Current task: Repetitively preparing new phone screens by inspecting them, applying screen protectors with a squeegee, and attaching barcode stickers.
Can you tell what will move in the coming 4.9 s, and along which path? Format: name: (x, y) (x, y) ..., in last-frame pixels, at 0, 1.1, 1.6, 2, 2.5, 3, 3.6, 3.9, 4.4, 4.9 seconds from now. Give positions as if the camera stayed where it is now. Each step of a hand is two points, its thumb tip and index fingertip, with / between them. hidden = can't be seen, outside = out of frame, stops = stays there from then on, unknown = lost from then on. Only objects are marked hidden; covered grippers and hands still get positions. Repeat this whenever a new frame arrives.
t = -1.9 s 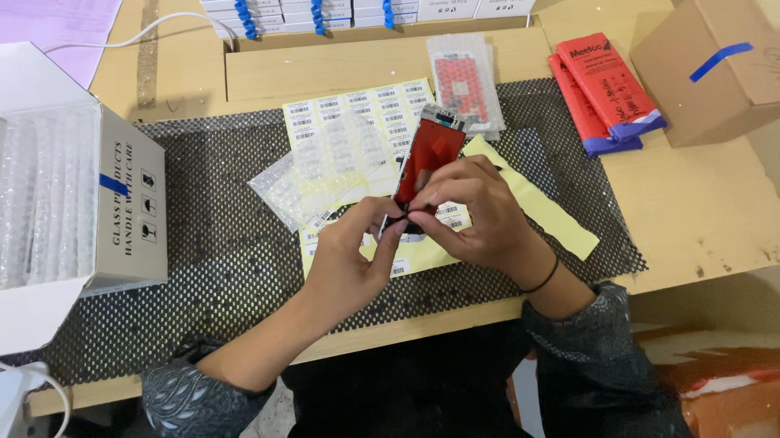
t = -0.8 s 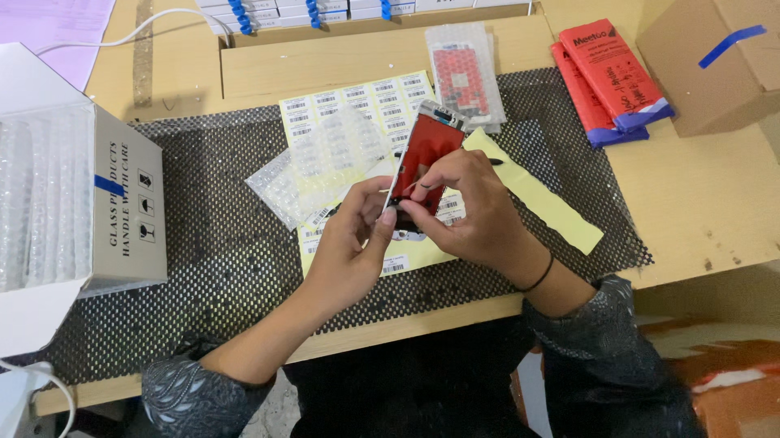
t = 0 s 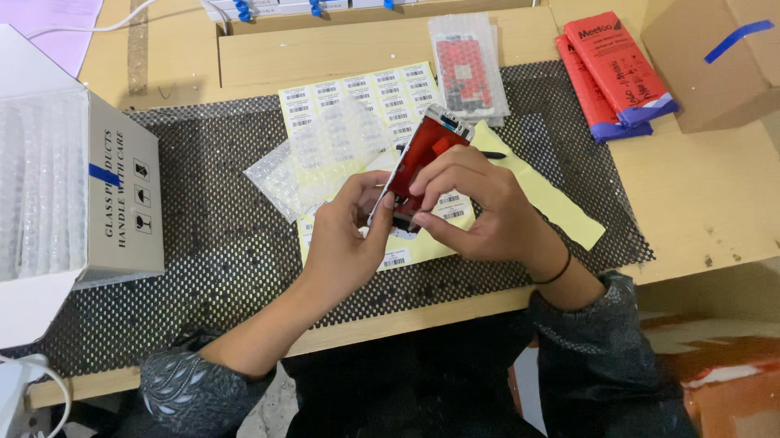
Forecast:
white phone screen with red backing: (422, 168) (426, 181) (426, 175) (432, 169) (435, 168) (425, 171) (439, 190) (433, 169) (436, 183) (434, 184)
left hand: (389, 202)/(394, 177) (400, 211)/(407, 187) (393, 208)/(401, 182) (398, 203)/(403, 177) (406, 211)/(401, 171) (401, 208)/(388, 169) (404, 220)/(428, 189) (387, 194)/(421, 205) (423, 241)/(422, 214) (414, 235)/(413, 215)
right hand: (413, 213)/(424, 211) (410, 215)/(393, 194) (392, 218)/(474, 81) (407, 203)/(482, 102) (405, 202)/(480, 111) (420, 187)/(467, 112) (484, 135)/(481, 117) (480, 124)/(485, 118) (479, 132)/(488, 120) (473, 135)/(472, 117)

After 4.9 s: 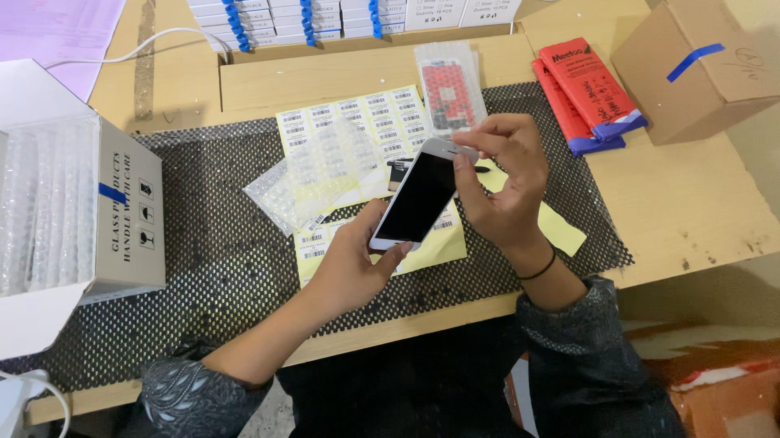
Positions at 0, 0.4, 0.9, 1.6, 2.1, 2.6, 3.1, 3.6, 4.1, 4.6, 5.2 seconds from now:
white phone screen with red backing: (422, 196) (417, 197) (385, 166) (364, 145) (369, 148) (373, 150) (377, 153) (375, 156) (377, 158) (375, 160) (328, 138)
clear protective film: hidden hidden (406, 184) (445, 196) (445, 194) (441, 192) (443, 194) (441, 194) (442, 195) (434, 198) (406, 242)
left hand: (405, 245)/(404, 226) (406, 246)/(405, 225) (396, 222)/(386, 196) (382, 223)/(345, 169) (385, 229)/(349, 171) (386, 232)/(353, 176) (390, 229)/(358, 173) (389, 234)/(358, 178) (386, 234)/(356, 180) (393, 235)/(361, 175) (367, 222)/(321, 167)
right hand: (455, 150)/(453, 134) (452, 152)/(452, 152) (431, 200)/(434, 203) (504, 182)/(512, 179) (508, 171)/(509, 172) (504, 167)/(500, 168) (501, 173)/(498, 173) (498, 180)/(495, 180) (498, 178)/(493, 181) (479, 195)/(477, 194) (451, 268)/(460, 266)

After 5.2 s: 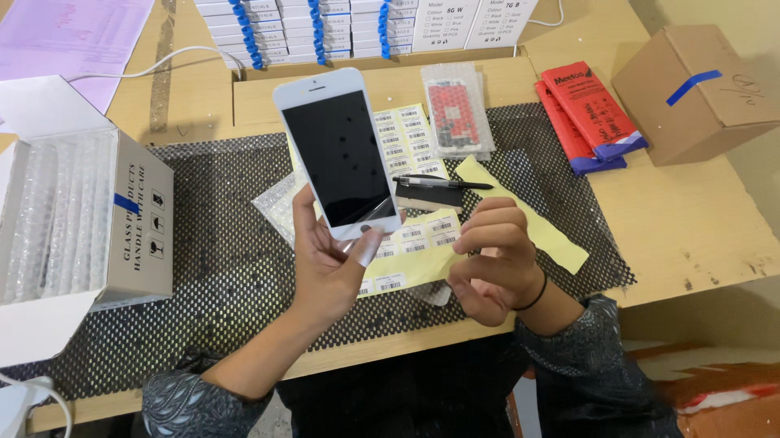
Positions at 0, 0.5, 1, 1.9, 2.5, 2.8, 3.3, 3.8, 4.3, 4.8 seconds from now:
white phone screen with red backing: (338, 155) (386, 163) (411, 203) (378, 221) (375, 235) (376, 234) (418, 238) (430, 240) (423, 241) (422, 237)
clear protective film: (411, 257) (438, 198) (426, 193) (382, 221) (379, 235) (379, 234) (420, 237) (429, 222) stops
left hand: (373, 237)/(330, 182) (383, 228)/(358, 164) (385, 235)/(394, 204) (308, 188)/(339, 195) (311, 197)/(335, 210) (308, 199)/(333, 212) (350, 225)/(377, 243) (371, 240)/(391, 246) (362, 229)/(378, 237) (363, 228)/(375, 247)
right hand: (455, 284)/(463, 282) (475, 209)/(483, 214) (481, 159)/(482, 160) (453, 243)/(450, 234) (450, 248)/(447, 248) (445, 254)/(447, 250) (460, 223)/(467, 221) (493, 167)/(489, 179) (499, 190)/(499, 198) (506, 190)/(501, 198)

